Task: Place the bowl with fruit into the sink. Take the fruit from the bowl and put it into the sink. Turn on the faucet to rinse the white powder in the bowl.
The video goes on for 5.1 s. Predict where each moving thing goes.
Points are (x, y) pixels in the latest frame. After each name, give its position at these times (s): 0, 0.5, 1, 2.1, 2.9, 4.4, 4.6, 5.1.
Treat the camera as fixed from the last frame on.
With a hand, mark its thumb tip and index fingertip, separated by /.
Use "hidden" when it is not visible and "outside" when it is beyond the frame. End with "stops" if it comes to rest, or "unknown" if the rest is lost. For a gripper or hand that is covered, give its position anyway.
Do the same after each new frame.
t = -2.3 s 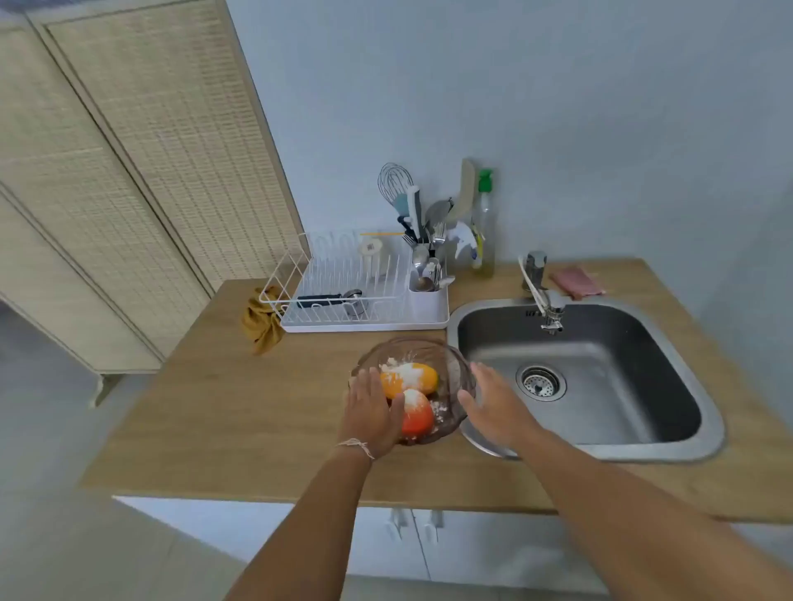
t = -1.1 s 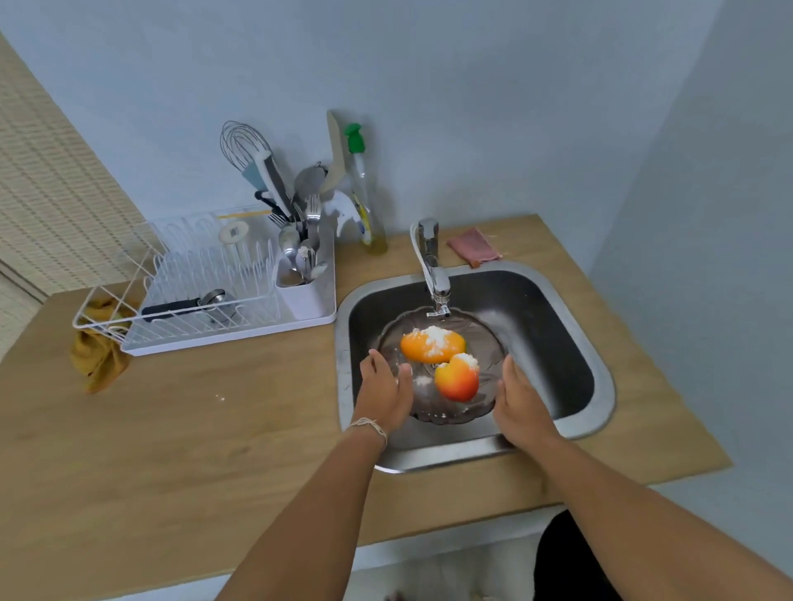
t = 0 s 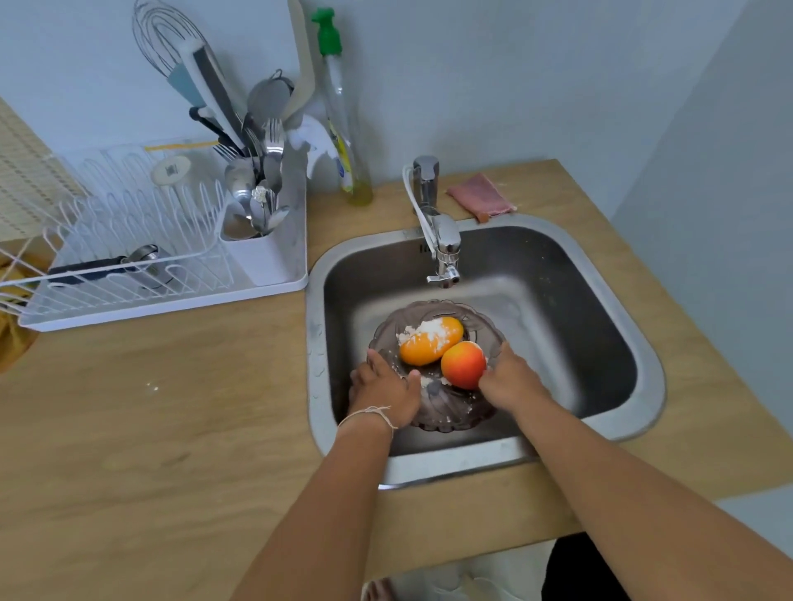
round red-orange peach: (463, 364) (461, 364) (457, 358) (516, 321) stops
oblong yellow mango: (431, 340) (435, 340) (435, 340) (429, 346) (475, 282) (490, 297) stops
left hand: (413, 370)/(368, 348) (433, 371)/(405, 331) (431, 371)/(404, 329) (430, 358)/(408, 322) (429, 365)/(425, 354) (437, 355)/(429, 337) (437, 353)/(432, 332) (441, 376)/(444, 366)
right hand: (481, 371)/(500, 341) (449, 365)/(476, 345) (443, 377)/(468, 347) (436, 367)/(425, 322) (454, 305)/(479, 264) (425, 185)/(437, 174) (421, 164)/(433, 160) (455, 308)/(455, 309)

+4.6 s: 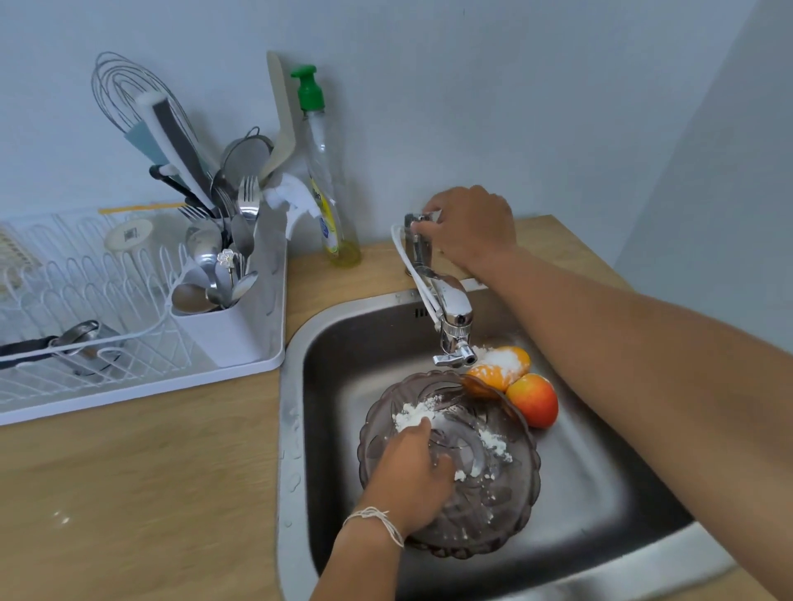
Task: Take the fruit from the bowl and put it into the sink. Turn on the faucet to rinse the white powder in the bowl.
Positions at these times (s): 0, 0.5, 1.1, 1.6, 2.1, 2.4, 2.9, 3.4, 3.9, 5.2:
brown scalloped glass bowl: (450, 463) (448, 462) (448, 450) (444, 446) (446, 460) (442, 467) (442, 461) (443, 463) (441, 452) (448, 465)
left hand: (443, 444)/(434, 415) (449, 473)/(450, 457) (450, 482)/(427, 423) (439, 465)/(420, 414) (445, 480)/(424, 426) (442, 481)/(428, 418) (452, 503)/(436, 418) (470, 517)/(427, 422) (462, 493)/(410, 415) (466, 530)/(438, 429)
right hand: (413, 220)/(426, 216) (461, 384)/(462, 387) (452, 459)/(438, 406) (446, 459)/(434, 400) (461, 523)/(439, 435) (451, 468)/(445, 419) (439, 477)/(417, 422) (441, 490)/(418, 420) (437, 468)/(429, 412) (438, 482)/(432, 421)

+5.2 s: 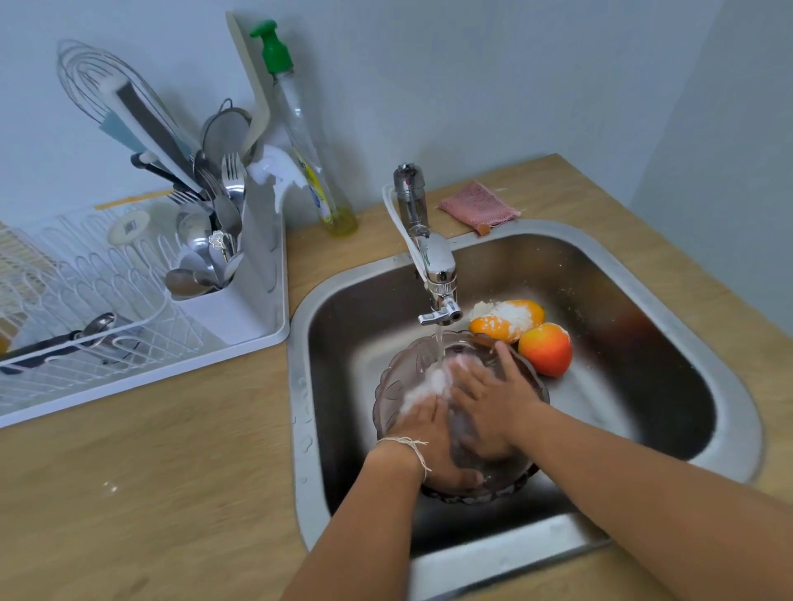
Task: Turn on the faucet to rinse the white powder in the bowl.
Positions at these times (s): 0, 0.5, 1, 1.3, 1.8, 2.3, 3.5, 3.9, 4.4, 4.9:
brown scalloped glass bowl: (461, 416) (469, 419) (464, 413) (466, 414) (461, 413) (463, 413) (473, 415) (471, 416) (472, 410) (473, 405)
left hand: (481, 475)/(450, 384) (488, 474)/(452, 386) (477, 458)/(427, 372) (473, 458)/(437, 385) (476, 447)/(436, 381) (476, 443)/(439, 372) (471, 450)/(443, 362) (475, 452)/(448, 368) (458, 425)/(444, 375) (437, 401)/(430, 366)
right hand: (453, 433)/(445, 377) (482, 447)/(468, 384) (476, 462)/(455, 392) (486, 443)/(457, 393) (462, 428)/(448, 377) (469, 434)/(449, 377) (473, 387)/(456, 330) (468, 427)/(447, 369) (480, 411)/(458, 365) (482, 427)/(468, 372)

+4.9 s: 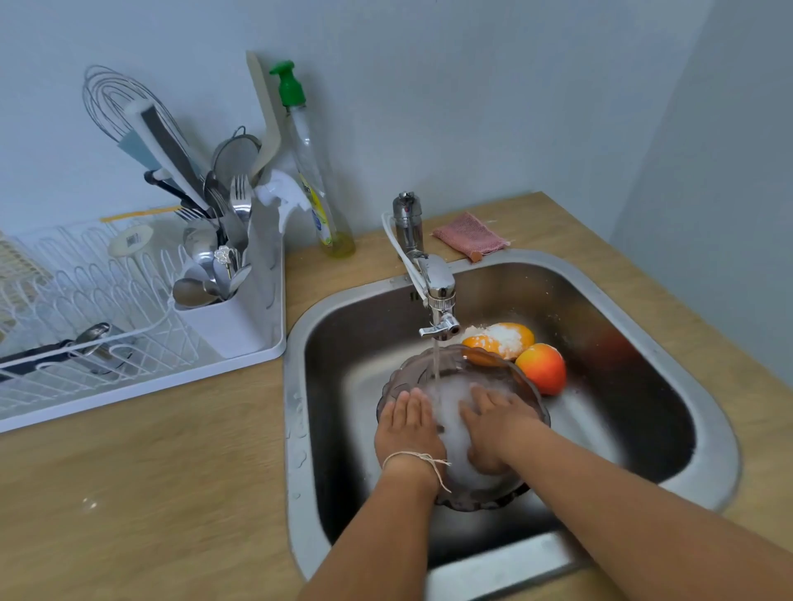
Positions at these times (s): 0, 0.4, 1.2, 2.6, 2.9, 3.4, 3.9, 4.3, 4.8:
brown scalloped glass bowl: (463, 426) (458, 427) (453, 429) (448, 437) (450, 439) (451, 441) (448, 430) (438, 412) (424, 379)
left hand: (429, 423)/(422, 387) (486, 482)/(459, 406) (474, 483)/(438, 406) (461, 483)/(433, 402) (470, 488)/(437, 407) (453, 428)/(426, 375) (415, 413)/(377, 389) (408, 374)/(366, 336) (385, 364)/(360, 328)
right hand: (472, 449)/(459, 395) (471, 435)/(450, 395) (464, 443)/(440, 392) (461, 460)/(438, 403) (460, 467)/(439, 416) (464, 409)/(455, 398) (476, 432)/(524, 404) (452, 432)/(502, 394) (447, 395)/(492, 349)

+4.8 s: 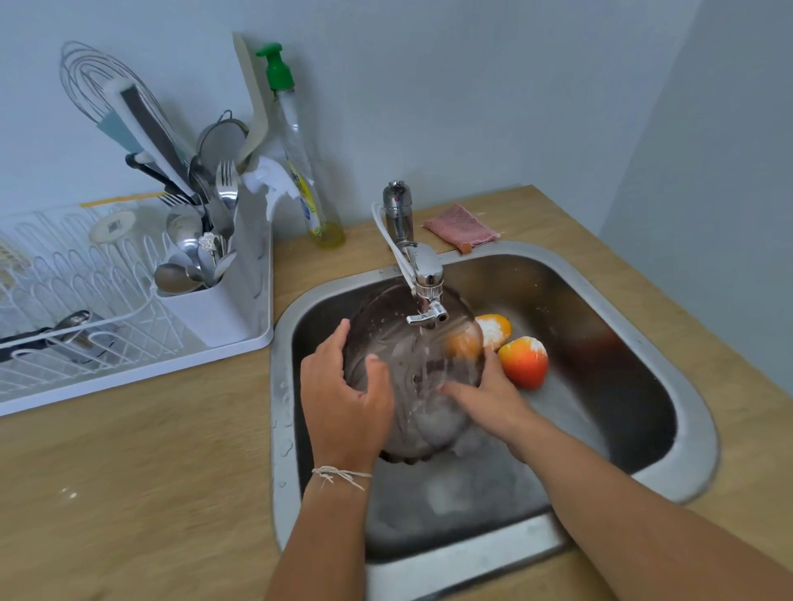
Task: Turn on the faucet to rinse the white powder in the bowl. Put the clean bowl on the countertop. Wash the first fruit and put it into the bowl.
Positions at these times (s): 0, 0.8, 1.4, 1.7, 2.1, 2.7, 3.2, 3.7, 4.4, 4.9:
brown scalloped glass bowl: (413, 371) (402, 357) (352, 406) (316, 392) (212, 463) (137, 476) stops
round red-orange peach: (523, 362) (523, 362) (523, 362) (523, 362) (523, 362) (523, 362) (522, 358) (435, 369) (429, 367) (428, 357)
left hand: (372, 354)/(347, 317) (361, 356)/(322, 318) (341, 336)/(287, 292) (268, 416)/(181, 301) (89, 493)/(42, 489) (304, 398)/(296, 372) (426, 412)/(430, 410) (414, 372)/(422, 380) (431, 395)/(417, 347) (436, 376)/(410, 346)
right hand: (434, 386)/(480, 341) (438, 373)/(462, 331) (377, 432)/(365, 419) (351, 387)/(359, 356) (274, 422)/(284, 361) (444, 390)/(429, 378) (508, 375)/(533, 332) (435, 402)/(434, 339) (434, 351)/(426, 351) (434, 348)/(429, 323)

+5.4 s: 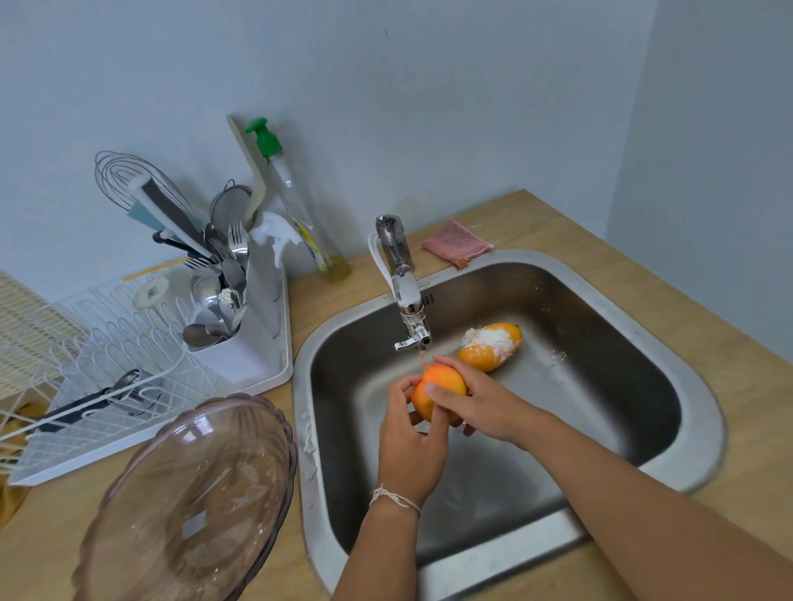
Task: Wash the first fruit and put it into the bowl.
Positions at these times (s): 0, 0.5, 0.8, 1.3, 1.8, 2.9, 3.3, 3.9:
round red-orange peach: (439, 392) (432, 385) (435, 387) (433, 377) (440, 382) (429, 375) (428, 377) (427, 393)
left hand: (443, 394)/(427, 377) (438, 402)/(412, 375) (441, 409)/(421, 373) (442, 385)/(421, 376) (452, 391)/(429, 372) (425, 380)/(414, 370) (442, 395)/(400, 357) (445, 411)/(421, 365)
right hand: (425, 382)/(429, 354) (438, 369)/(427, 346) (432, 371)/(433, 348) (444, 358)/(432, 339) (454, 355)/(439, 349) (432, 381)/(435, 340) (453, 344)/(449, 402) (437, 362)/(428, 375)

